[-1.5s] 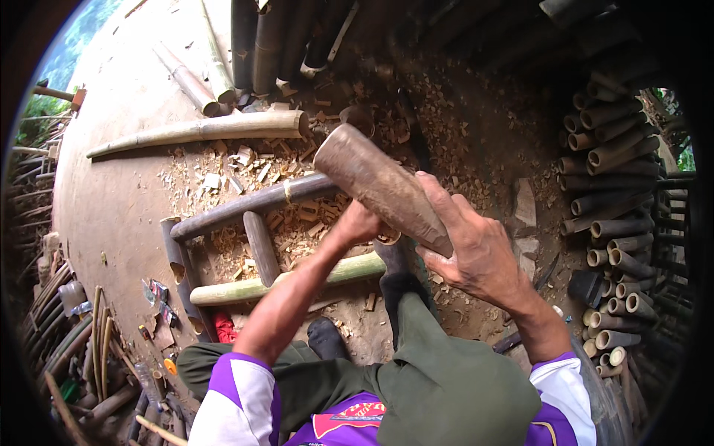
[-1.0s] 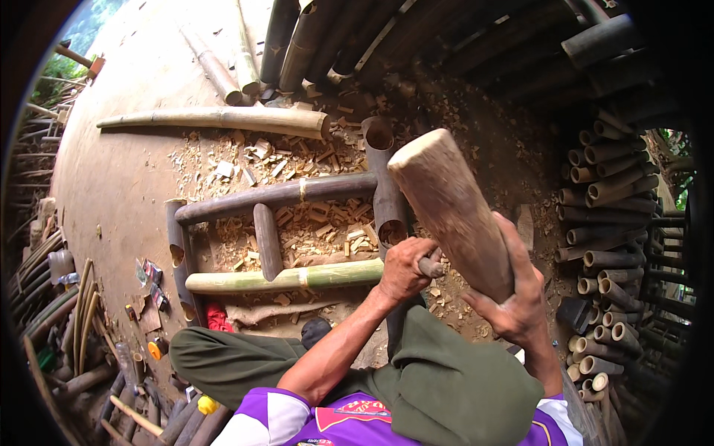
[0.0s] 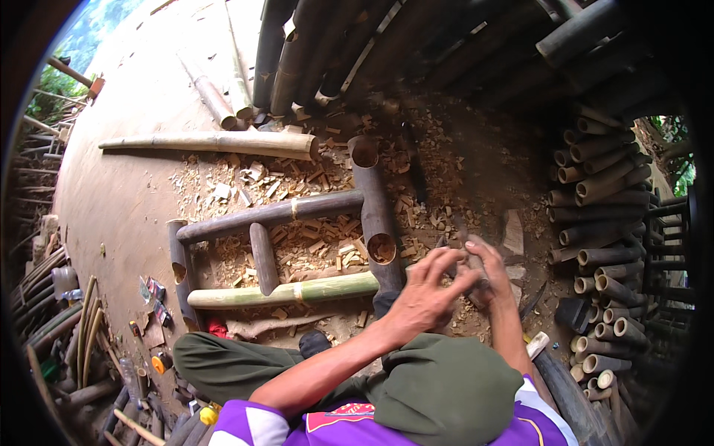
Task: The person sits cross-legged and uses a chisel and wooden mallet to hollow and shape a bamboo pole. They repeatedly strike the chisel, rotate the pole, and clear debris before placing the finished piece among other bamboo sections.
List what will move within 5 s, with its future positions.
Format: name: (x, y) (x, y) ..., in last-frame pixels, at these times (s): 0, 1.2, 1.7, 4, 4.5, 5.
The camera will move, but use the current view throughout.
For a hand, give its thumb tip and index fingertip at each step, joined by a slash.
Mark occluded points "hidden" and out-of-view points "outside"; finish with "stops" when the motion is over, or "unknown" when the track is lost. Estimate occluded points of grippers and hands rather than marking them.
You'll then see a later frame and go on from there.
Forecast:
long pale bamboo pole: (212, 142) (166, 174) (194, 206) (300, 212) (342, 234) (583, 255)
left hand: (442, 302)/(472, 275) (229, 169)/(232, 176) (288, 185)/(306, 192) (519, 299)/(524, 240) (522, 301)/(530, 237) (449, 380)/(465, 92)
right hand: (468, 245)/(457, 236) (327, 202)/(326, 161) (485, 295)/(492, 261) unknown

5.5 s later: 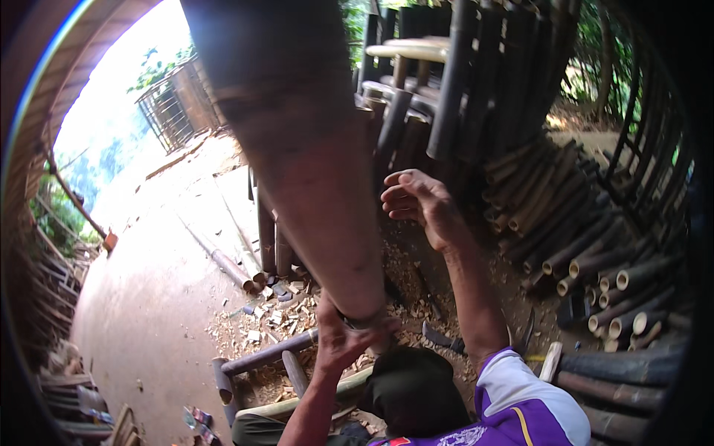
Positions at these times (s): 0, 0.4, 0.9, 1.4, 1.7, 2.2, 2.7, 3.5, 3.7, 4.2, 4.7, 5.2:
long pale bamboo pole: (318, 190) (247, 318) (246, 319) (229, 343) (229, 342) (298, 339) (272, 302) (268, 296) stops
curved knife with wooden handle: (448, 341) (448, 341) (448, 341) (448, 341) (448, 341) hidden hidden (443, 335) (407, 355) (382, 369) (397, 371) (418, 362)
left hand: (396, 326)/(368, 283) (385, 312)/(335, 271) (347, 285)/(313, 251) (309, 292)/(282, 264) (237, 281)/(243, 275) (315, 329)/(319, 333) (282, 324)/(261, 325) (404, 370)/(397, 361) (412, 381)/(397, 369) (364, 381)/(358, 377) (395, 386)/(380, 385) (431, 375)/(412, 379)
right hand: (404, 174)/(390, 183) (415, 293)/(413, 297) (400, 349)/(403, 332) (371, 356)/(373, 331) (401, 350)/(393, 323) (480, 350)/(484, 320) (348, 316)/(348, 295) (445, 353)/(445, 336) (399, 356)/(400, 345) (388, 356)/(379, 366) (393, 352)/(393, 364) (404, 347)/(409, 359)

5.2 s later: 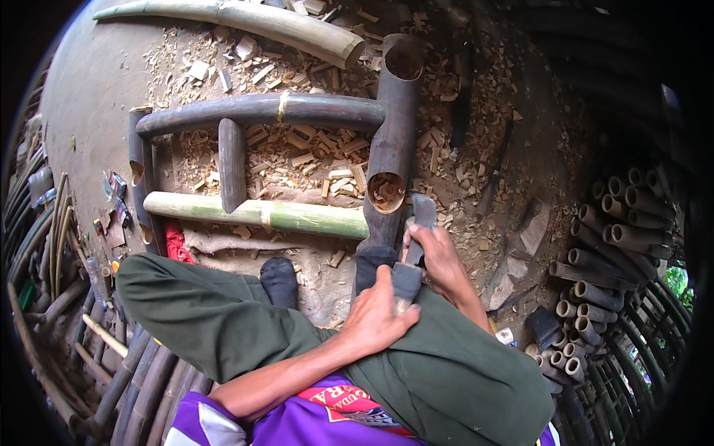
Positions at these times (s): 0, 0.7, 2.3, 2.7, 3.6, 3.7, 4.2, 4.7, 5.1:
curved knife with wooden handle: (411, 262) (380, 205) (433, 149) (436, 227) (434, 195) (433, 195) (433, 183) (443, 197) (420, 253)
left hand: (412, 308)/(385, 280) (355, 220)/(345, 212) (417, 178)/(392, 104) (452, 250)/(472, 175) (393, 160)/(360, 144) (388, 159)/(355, 143) (375, 163)/(352, 150) (332, 155)/(317, 149) (385, 216)/(341, 187)
right hand: (411, 226)/(403, 246) (394, 184)/(376, 183) (413, 156)/(407, 141) (452, 243)/(448, 219) (441, 203)/(436, 183) (441, 202)/(435, 183) (439, 185)/(432, 176) (444, 210)/(441, 193) (414, 234)/(399, 237)

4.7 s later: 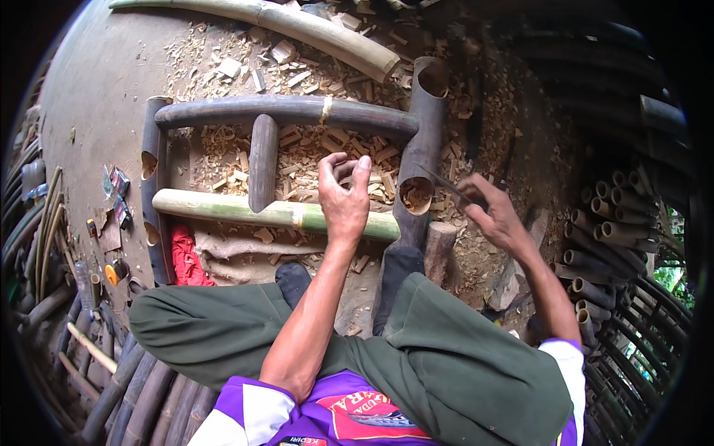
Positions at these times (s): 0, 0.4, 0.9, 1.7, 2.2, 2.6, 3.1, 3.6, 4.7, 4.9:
wooden mallet: (440, 252) (440, 252) (440, 252) (440, 252) (440, 252) (440, 252) (440, 252) (440, 252) (440, 252) (425, 258)
chisel: (505, 179) (505, 179) (505, 179) (505, 179) (505, 179) (505, 179) (505, 179) (505, 179) (522, 227) (513, 187)
curved knife with wooden handle: (463, 198) (443, 251) (428, 244) (443, 254) (477, 249) (482, 176) (479, 175) (466, 244) (487, 271) (487, 271)
left hand: (369, 158)/(347, 154) (411, 218)/(365, 193) (411, 204)/(360, 193) (434, 212)/(382, 195) (408, 174)/(372, 171) (422, 177)/(387, 164) (427, 184)/(385, 166) (426, 215)/(418, 192) (510, 244)/(512, 231) (514, 210)/(510, 202)
right hand: (467, 209)/(463, 194) (441, 232)/(425, 236) (432, 225)/(420, 224) (448, 242)/(434, 234) (483, 239)/(469, 213) (482, 182)/(468, 167) (465, 191)/(461, 177) (471, 263)/(470, 245) (534, 257)/(500, 258) (416, 291)/(434, 275)

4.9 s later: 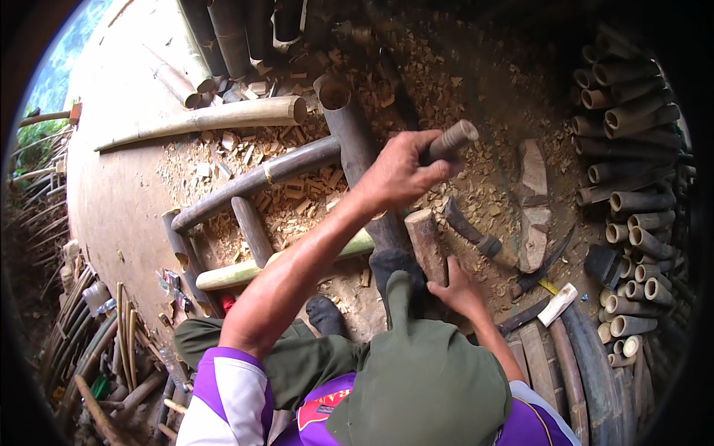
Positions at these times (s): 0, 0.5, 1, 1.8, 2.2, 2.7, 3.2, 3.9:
wooden mallet: (428, 250) (466, 250) (449, 224) (450, 170) hidden hidden hidden hidden
chisel: (443, 147) (329, 181) (309, 202) (333, 177) (225, 176) (170, 185) stops
long pale bamboo pole: (203, 118) (203, 118) (203, 118) (203, 118) (203, 118) (169, 124) (172, 180) (105, 81)
left hand: (453, 170)/(449, 163) (334, 163)/(336, 146) (315, 181)/(316, 181) (369, 151)/(365, 153) (209, 176)/(212, 176) (232, 174)/(225, 161) (200, 147)/(242, 132) unknown
right hand: (430, 284)/(450, 262) (465, 281)/(474, 252) (472, 260)/(476, 218) (467, 209)/(491, 166) (472, 167)/(492, 142) (298, 123)/(293, 90) (486, 210)/(491, 179) (381, 219)/(375, 160)

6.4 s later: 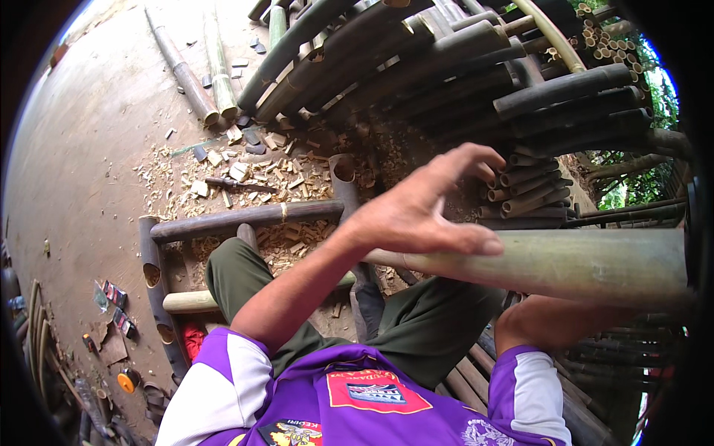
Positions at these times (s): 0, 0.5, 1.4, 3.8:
long pale bamboo pole: hidden (622, 243) (514, 240) (472, 267)
left hand: (490, 254)/(495, 159) (534, 292)/(543, 230) (498, 283)/(508, 196) (449, 294)/(460, 206)

